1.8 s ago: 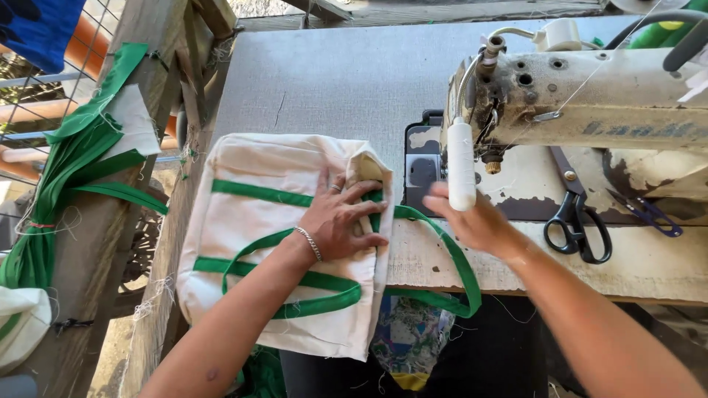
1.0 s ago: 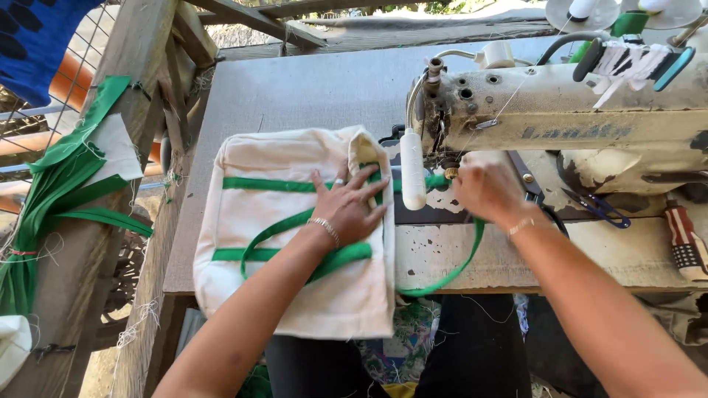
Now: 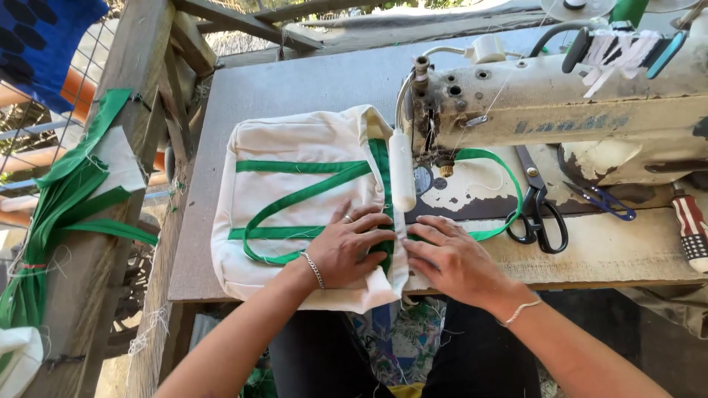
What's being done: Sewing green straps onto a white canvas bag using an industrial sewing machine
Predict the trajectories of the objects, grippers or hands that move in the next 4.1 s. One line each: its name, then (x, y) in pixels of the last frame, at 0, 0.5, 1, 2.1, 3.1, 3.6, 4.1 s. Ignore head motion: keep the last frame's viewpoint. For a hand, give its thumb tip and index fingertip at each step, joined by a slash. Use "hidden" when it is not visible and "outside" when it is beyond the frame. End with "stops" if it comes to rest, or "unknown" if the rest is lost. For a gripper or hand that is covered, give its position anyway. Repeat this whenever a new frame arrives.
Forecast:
white canvas bag with green straps: (312, 206) (325, 161) (325, 167) (326, 152) (320, 160) (323, 159) (325, 154)
left hand: (384, 254)/(395, 233) (401, 207)/(402, 184) (400, 197)/(402, 165) (400, 193)/(402, 173) (398, 202)/(398, 179) (397, 212)/(396, 178) (406, 202)/(391, 180)
right hand: (409, 258)/(404, 244) (419, 215)/(412, 199) (422, 212)/(416, 192) (427, 208)/(421, 185) (578, 184)/(595, 174) unknown

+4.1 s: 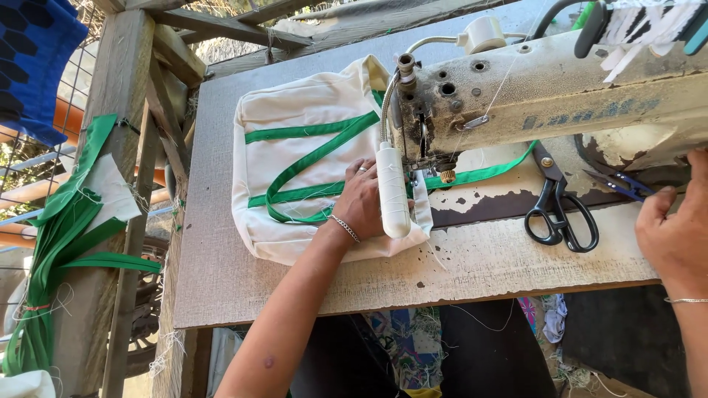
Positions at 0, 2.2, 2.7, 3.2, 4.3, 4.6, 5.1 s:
white canvas bag with green straps: (323, 166) (322, 171) (301, 199) (253, 254) (265, 232) stops
left hand: (415, 209)/(397, 187) (406, 214)/(407, 182) (390, 253)/(384, 224) (325, 285)/(330, 288) (349, 275)/(359, 259) (351, 275)/(345, 265) (351, 286)/(357, 259)

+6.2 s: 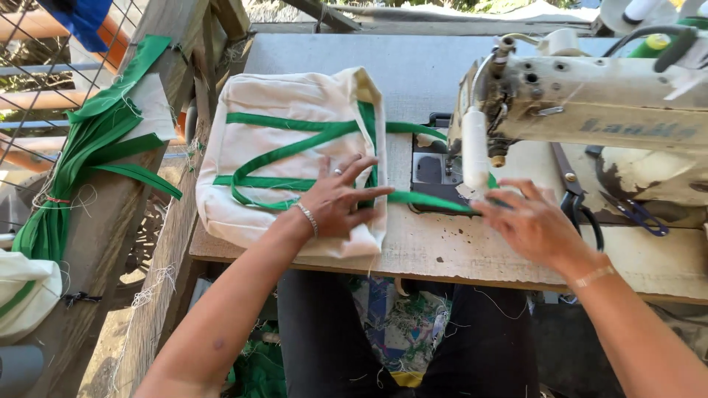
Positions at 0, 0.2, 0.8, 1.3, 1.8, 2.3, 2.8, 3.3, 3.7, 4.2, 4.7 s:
white canvas bag with green straps: (294, 160) (312, 149) (322, 116) (303, 103) (277, 185) (269, 198) (284, 199) (284, 197) (281, 202) (307, 190) (318, 190)
left hand: (379, 216)/(392, 194) (392, 193)/(407, 180) (379, 155)/(411, 156) (353, 146)/(363, 143) (302, 266)/(286, 218) (222, 319)/(196, 284) (218, 306)/(195, 290) (311, 258)/(315, 252) (302, 278)/(312, 266) (297, 262)/(282, 257) (295, 257)/(285, 259)
right hand: (488, 222)/(477, 206) (494, 169)/(502, 174) (501, 177)/(478, 176) (502, 176)/(479, 170) (397, 235)/(384, 218) (380, 203)/(387, 191) (418, 213)/(414, 200) (344, 240)/(341, 243) (324, 250)/(321, 241) (368, 230)/(372, 226) (374, 245)/(380, 250)

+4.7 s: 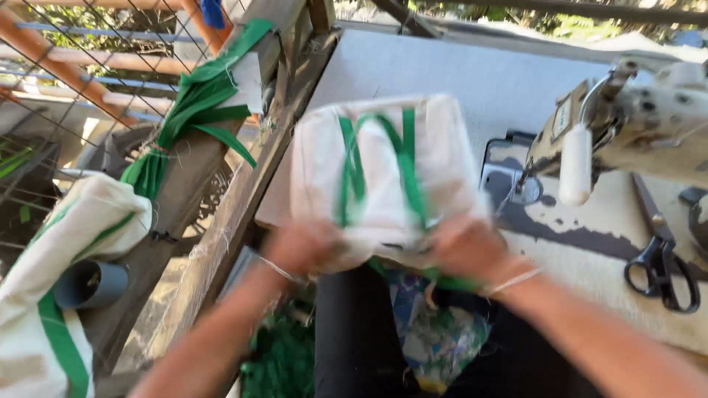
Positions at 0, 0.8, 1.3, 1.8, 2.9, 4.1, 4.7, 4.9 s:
white canvas bag with green straps: (385, 179) (382, 170) (388, 173) (394, 167) (417, 176) (412, 185) stops
left hand: (351, 238)/(340, 237) (310, 240)/(294, 234) (277, 243)/(276, 235) (303, 267)/(301, 268) (332, 262)/(346, 227) (314, 199)/(322, 202) (378, 223)/(364, 234) (379, 225)/(361, 237)
right hand: (429, 242)/(434, 249) (469, 227)/(497, 222) (510, 237)/(523, 253) (486, 266)/(498, 287) (445, 299)/(456, 236) (464, 281)/(477, 241) (391, 304)/(386, 264) (392, 305)/(386, 264)

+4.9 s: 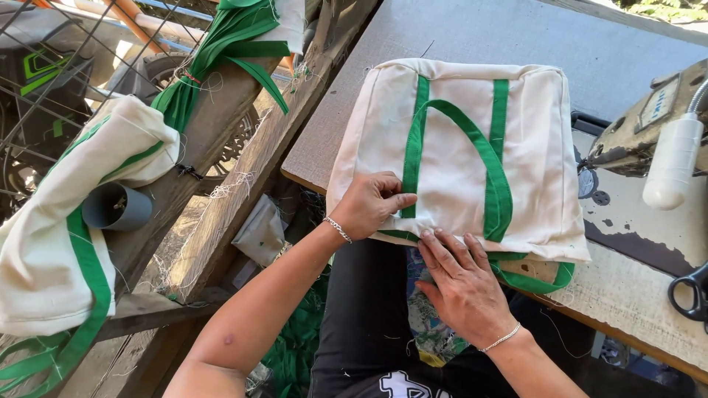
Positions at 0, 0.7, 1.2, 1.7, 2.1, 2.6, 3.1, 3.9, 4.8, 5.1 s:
white canvas bag with green straps: (457, 160) (455, 160) (454, 162) (462, 159) (465, 166) outside (447, 142) (329, 118) (353, 125) (352, 123)
left hand: (416, 197)/(395, 207) (382, 256)/(406, 255) (399, 243)/(403, 227) (406, 233)/(415, 221) (354, 222)/(361, 202) outside (539, 151)/(538, 140) (375, 86)/(381, 86) (424, 115)/(426, 114) (425, 116)/(429, 115)
right hand: (416, 281)/(418, 239) (421, 277)/(417, 242) (453, 328)/(453, 309) (386, 309)/(435, 235) (452, 242)/(454, 218) (399, 21)/(404, 36) (531, 218)/(522, 221) (630, 236)/(628, 262) (542, 238)/(521, 236) (611, 244)/(602, 234)

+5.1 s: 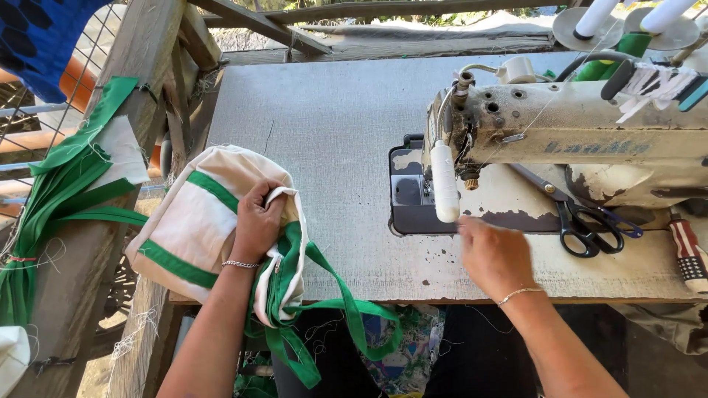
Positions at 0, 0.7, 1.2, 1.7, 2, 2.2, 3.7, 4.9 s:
white canvas bag with green straps: (217, 230) (217, 227) (220, 228) (227, 235) (228, 235) (250, 234) (340, 201) (342, 210)
left hand: (283, 195)/(286, 192) (284, 196)/(286, 193) (286, 198)/(289, 194) (295, 205)/(298, 192) (308, 200)/(313, 188) (343, 204)/(350, 185) (421, 204)/(420, 198) (411, 210)/(413, 202)
right hand: (468, 236)/(462, 228) (432, 227)/(427, 220) (370, 156)/(381, 145) (317, 163)/(315, 154) (319, 264)/(346, 253) (367, 273)/(364, 265) (445, 222)/(428, 202) (440, 214)/(438, 195)

